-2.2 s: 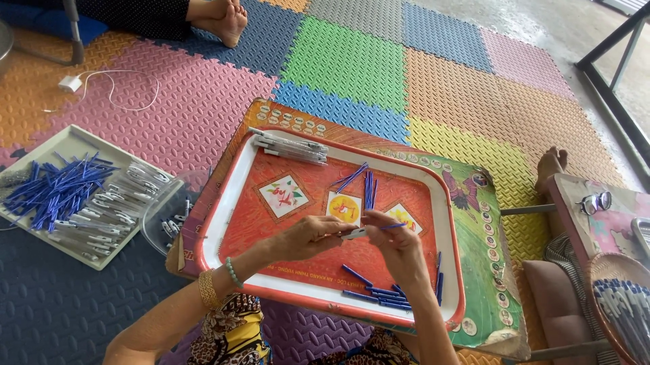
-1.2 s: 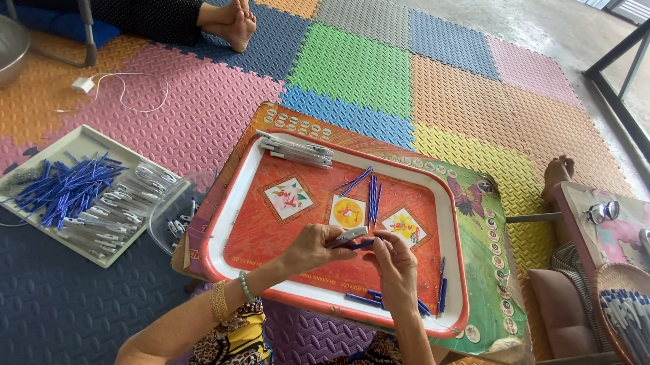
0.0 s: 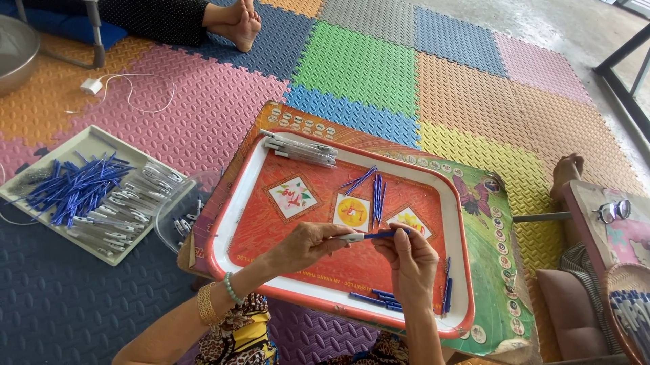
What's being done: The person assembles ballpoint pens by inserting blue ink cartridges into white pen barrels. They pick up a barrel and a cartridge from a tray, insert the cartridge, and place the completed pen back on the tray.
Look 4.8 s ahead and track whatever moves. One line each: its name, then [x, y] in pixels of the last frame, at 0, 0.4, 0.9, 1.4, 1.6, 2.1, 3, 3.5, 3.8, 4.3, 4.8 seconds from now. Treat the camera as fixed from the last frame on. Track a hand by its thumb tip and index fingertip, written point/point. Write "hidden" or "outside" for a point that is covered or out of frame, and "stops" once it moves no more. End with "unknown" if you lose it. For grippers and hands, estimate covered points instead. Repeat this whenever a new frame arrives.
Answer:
clear and white pen barrel: [343, 238] [337, 238] [338, 239] [337, 235] [338, 234] [320, 225] [324, 236] [307, 229] [304, 231] [311, 239] [321, 242]
short blue pen tube: [386, 234] [375, 235] [371, 236] [366, 229] [357, 230] [339, 215] [337, 229] [318, 220] [313, 222] [328, 230] [346, 231]
left hand: [345, 243]/[358, 231] [336, 243]/[349, 229] [341, 247]/[352, 233] [338, 245]/[347, 232] [341, 243]/[350, 231] [316, 239]/[328, 227] [316, 240]/[321, 260] [303, 234]/[312, 249] [301, 239]/[315, 236] [309, 249]/[317, 249] [317, 249]/[333, 230]
right hand: [399, 236]/[390, 226] [382, 239]/[377, 223] [370, 238]/[366, 228] [369, 236]/[379, 220] [358, 241]/[359, 225] [347, 232]/[348, 209] [339, 240]/[336, 223] [332, 228]/[328, 210] [327, 229]/[323, 210] [328, 224]/[323, 225] [355, 228]/[350, 220]

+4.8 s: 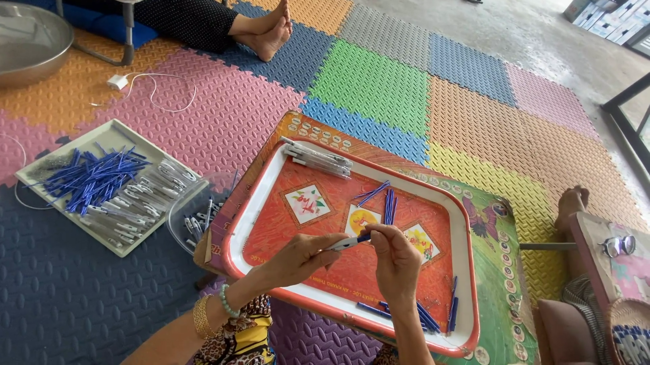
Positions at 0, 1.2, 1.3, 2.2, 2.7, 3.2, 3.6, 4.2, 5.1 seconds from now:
clear and white pen barrel: [339, 245] [338, 248] [340, 247] [341, 245] [340, 244] [339, 237] [337, 232] [340, 232] [188, 200]
short blue pen tube: [365, 237] [391, 229] [387, 233] [367, 241] [365, 238] [364, 230] [358, 224] [358, 227] hidden
left hand: [336, 252]/[352, 235] [332, 257]/[347, 238] [333, 255]/[348, 236] [337, 252]/[353, 236] [338, 252]/[354, 242] [333, 245]/[346, 232] [333, 241]/[344, 232] [341, 241]/[350, 244] [198, 201]/[191, 199]
right hand: [373, 235]/[369, 227] [412, 224]/[409, 225] [405, 227]/[401, 224] [375, 241]/[374, 232] [375, 238]/[373, 228] [376, 225]/[374, 218] [367, 220]/[369, 211] [362, 236]/[360, 222] [436, 319]/[434, 306]

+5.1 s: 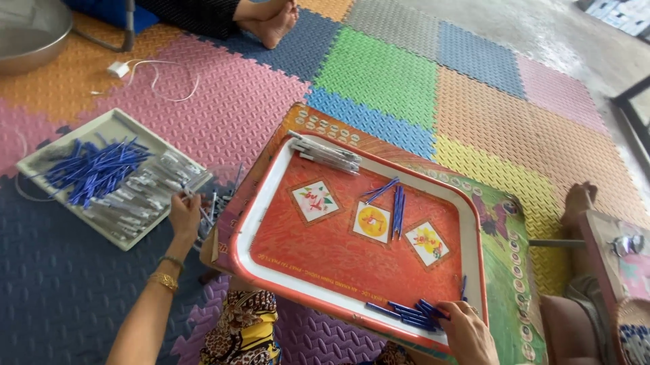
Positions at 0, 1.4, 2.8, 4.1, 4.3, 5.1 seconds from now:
thin blue ink cartridge: hidden [435, 262] [447, 246] [471, 242] [447, 237] hidden
clear and white pen barrel: hidden hidden [345, 167] [392, 215] [396, 232] [383, 220]
left hand: [199, 193]/[191, 191] [418, 180]/[414, 190] [371, 183]/[373, 169] [363, 202]/[361, 195] [374, 236]/[381, 226] [379, 235]/[389, 226]
right hand: [439, 316]/[437, 303] [432, 259]/[431, 259] [432, 243]/[429, 241] [445, 234]/[444, 230] [425, 238]/[425, 231] [431, 297]/[429, 292]

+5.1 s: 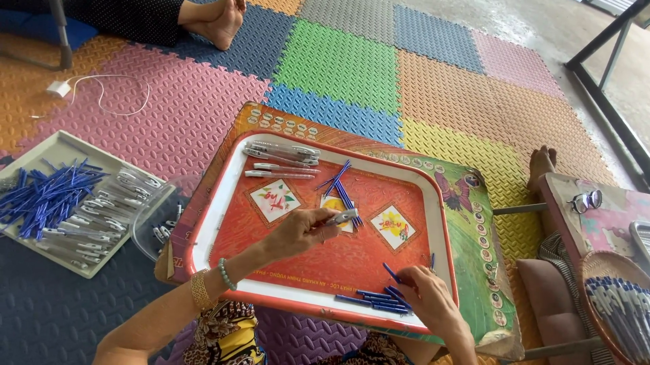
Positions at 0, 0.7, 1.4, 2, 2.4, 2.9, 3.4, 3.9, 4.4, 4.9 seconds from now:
clear and white pen barrel: [339, 218] [336, 236] [329, 243] [325, 241] [324, 237] [319, 234] [320, 236] [319, 237] [317, 231] [194, 180]
short blue pen tube: [394, 276] [390, 242] [372, 241] [363, 235] [358, 232] [362, 227] [354, 230] [349, 230] [346, 224] hidden
left hand: [337, 233]/[346, 223] [335, 243]/[347, 236] [327, 251]/[343, 237] [325, 249]/[336, 241] [323, 247]/[334, 236] [317, 243]/[327, 225] [318, 245]/[330, 230] [318, 245]/[328, 232] [319, 241]/[329, 229] [201, 188]/[211, 197]
right hand: [399, 287]/[398, 282] [395, 246]/[391, 240] [377, 241]/[373, 241] [359, 237]/[359, 233] [353, 232]/[353, 232] [368, 224]/[367, 226] [351, 232]/[350, 225] [347, 231]/[347, 235] [344, 233]/[351, 217] [395, 247]/[400, 229]

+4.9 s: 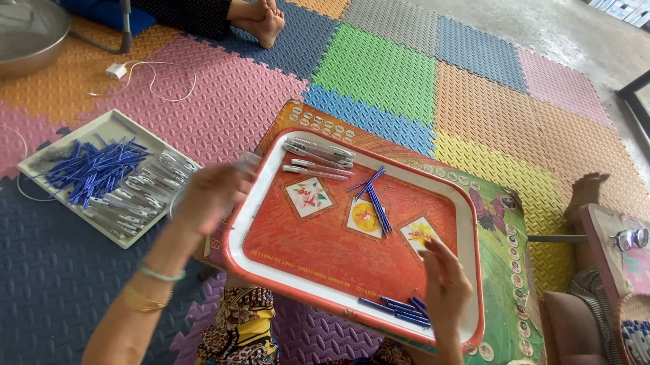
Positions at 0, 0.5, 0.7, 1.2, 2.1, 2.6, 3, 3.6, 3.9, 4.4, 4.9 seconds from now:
clear and white pen barrel: [242, 167] [202, 202] hidden hidden hidden hidden hidden hidden hidden hidden hidden
short blue pen tube: hidden [427, 308] [427, 307] [381, 250] [359, 250] stops
thin blue ink cartridge: hidden hidden hidden hidden [424, 227] [482, 278] [469, 282] [452, 288] [448, 289] [456, 289] [430, 273]
clear and white pen barrel: [315, 172] [315, 172] [315, 172] [315, 172] [315, 172] [315, 172] [315, 172] [315, 172] [315, 172] [319, 174] [364, 202]
left hand: [247, 176]/[255, 185] [206, 187]/[198, 183] [216, 165]/[203, 151] [376, 255]/[381, 245] [394, 253]/[398, 250] [416, 280]/[416, 277] [414, 271]/[421, 267] [411, 275]/[416, 268] [395, 242]/[398, 236] [328, 184]/[325, 183] [354, 186]/[350, 176]
right hand: [426, 258]/[434, 240] [441, 312]/[439, 296] [435, 317]/[434, 306] [380, 269]/[380, 256] [431, 252]/[429, 242] [459, 281]/[461, 274] [440, 276]/[440, 273] [435, 280]/[420, 274] [434, 284]/[427, 273] [440, 282]/[434, 271] [411, 260]/[405, 247]

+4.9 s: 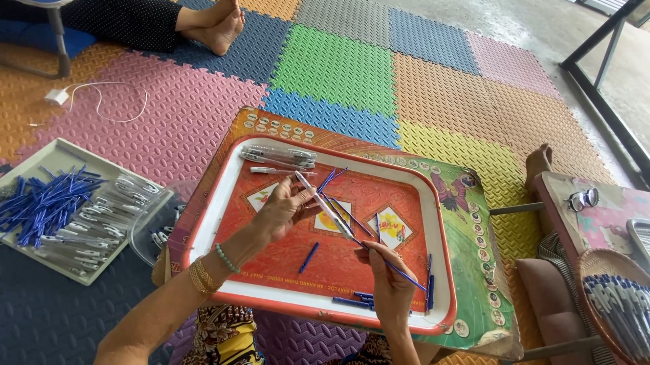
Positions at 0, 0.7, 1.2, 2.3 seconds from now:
thin blue ink cartridge: [393, 267] [397, 247] [387, 235] hidden
clear and white pen barrel: [324, 205] [329, 213] [331, 233] [311, 220]
left hand: [312, 190]/[308, 180] [314, 204]/[311, 200] [337, 243]/[345, 222] [318, 228]/[325, 209]
right hand: [373, 257]/[366, 245] [374, 241]/[365, 227] [367, 233]/[360, 228] [332, 256]/[321, 244]

